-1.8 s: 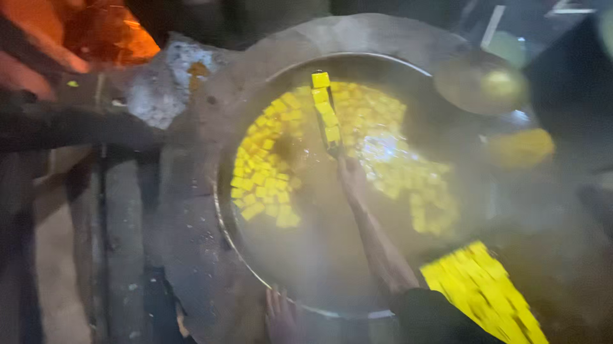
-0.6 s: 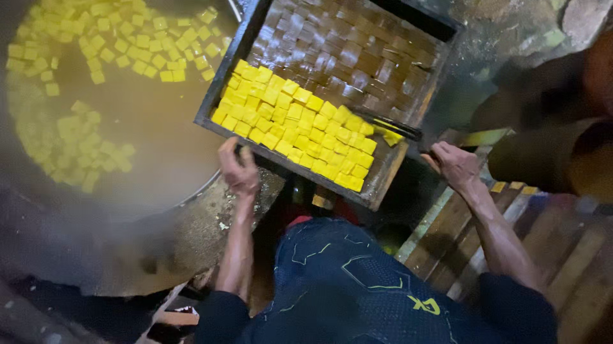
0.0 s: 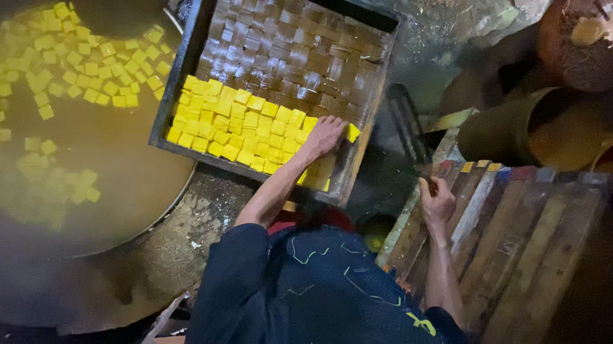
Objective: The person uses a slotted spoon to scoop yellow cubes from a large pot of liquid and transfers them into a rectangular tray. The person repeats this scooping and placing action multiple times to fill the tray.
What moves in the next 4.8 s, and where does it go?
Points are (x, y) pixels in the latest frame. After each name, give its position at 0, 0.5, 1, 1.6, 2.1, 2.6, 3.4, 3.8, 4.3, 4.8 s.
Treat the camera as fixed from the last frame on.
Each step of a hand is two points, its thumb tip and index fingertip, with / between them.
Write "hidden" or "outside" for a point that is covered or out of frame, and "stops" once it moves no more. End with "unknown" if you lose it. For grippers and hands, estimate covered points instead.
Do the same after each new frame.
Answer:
long slotted spoon: (410, 134) (413, 162) (163, 139) (134, 150) (42, 112) (81, 80) (276, 99) (275, 116) (251, 99) (94, 180)
scoop of yellow tofu cubes: hidden hidden hidden hidden (40, 98) (83, 62) (202, 91) (223, 84) hidden hidden
left hand: (342, 133)/(348, 122) (349, 124)/(348, 123) (114, 243)/(96, 247) (103, 262)/(86, 266) (111, 253)/(94, 258) (120, 259)/(103, 264) (204, 113)/(193, 97) (220, 88)/(217, 77) (213, 114)/(206, 100) (103, 262)/(78, 268)
right hand: (422, 178)/(431, 177) (419, 192)/(421, 194) (199, 164)/(199, 158) (147, 159)/(163, 163) (77, 128)/(86, 123) (146, 114)/(158, 115) (299, 130)/(310, 127) (296, 148)/(306, 148) (273, 143)/(281, 144) (129, 191)/(143, 193)

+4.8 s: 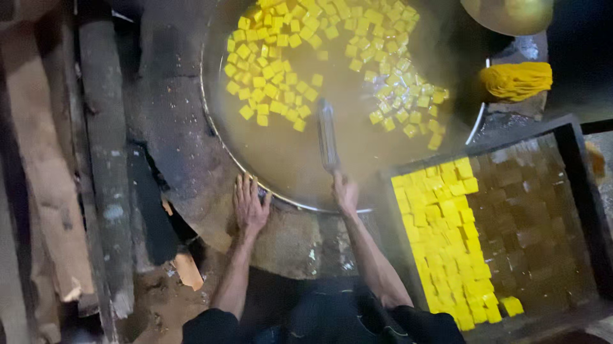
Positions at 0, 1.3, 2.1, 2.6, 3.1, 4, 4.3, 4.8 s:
long slotted spoon: (329, 141) (327, 61) (460, 185) (480, 246) (544, 274) (342, 147) (378, 126) (381, 100)
scoop of yellow tofu cubes: hidden (324, 55) (461, 185) (472, 222) hidden hidden hidden hidden
left hand: (268, 192)/(251, 176) (263, 189)/(249, 171) (258, 191)/(248, 178) (358, 188)/(359, 177) (473, 238)/(474, 228) (265, 191)/(255, 177) stops
right hand: (337, 173)/(337, 182) (330, 87)/(336, 95) (465, 240)/(470, 242) (474, 282)/(482, 283) (507, 312)/(514, 311) (330, 166)/(325, 167) (362, 133)/(364, 133) (371, 120)/(371, 126)

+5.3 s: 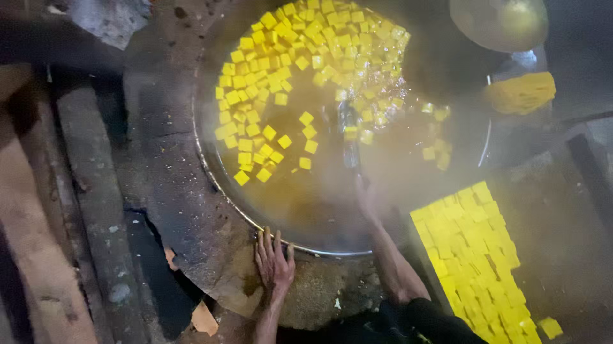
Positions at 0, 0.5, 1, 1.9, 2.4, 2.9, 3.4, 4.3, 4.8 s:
long slotted spoon: (350, 136) (329, 101) (305, 97) (331, 63) (526, 271) (531, 322) outside (594, 324) (322, 203)
scoop of yellow tofu cubes: hidden hidden (300, 75) (327, 50) (524, 254) (517, 312) (516, 309) hidden hidden
left hand: (291, 246)/(276, 231) (294, 241)/(280, 227) (293, 242)/(278, 227) (291, 235)/(275, 221) (298, 232)/(291, 220) (442, 264)/(445, 254) (526, 340)/(545, 323) (410, 271)/(411, 253) (278, 252)/(262, 239)
right hand: (358, 179)/(365, 179) (338, 118)/(344, 119) (327, 139)/(333, 140) (351, 109)/(356, 106) (540, 332)/(546, 328) outside outside outside (339, 229)/(346, 230)

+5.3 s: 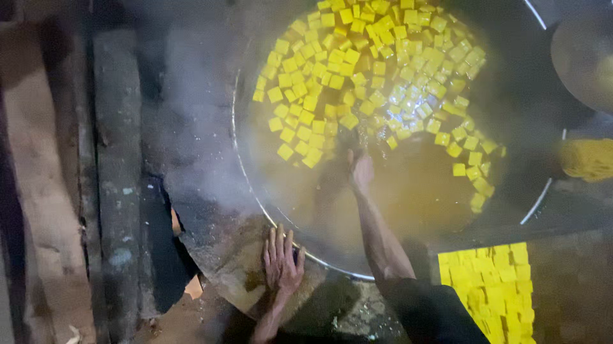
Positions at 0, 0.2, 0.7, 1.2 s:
long slotted spoon: (351, 132) (335, 104) (349, 94) (385, 117)
scoop of yellow tofu cubes: hidden (335, 96) (350, 78) (382, 112)
right hand: (348, 151)/(358, 156) (336, 133)/(343, 136) (353, 146)/(359, 145) (389, 150)/(395, 153)

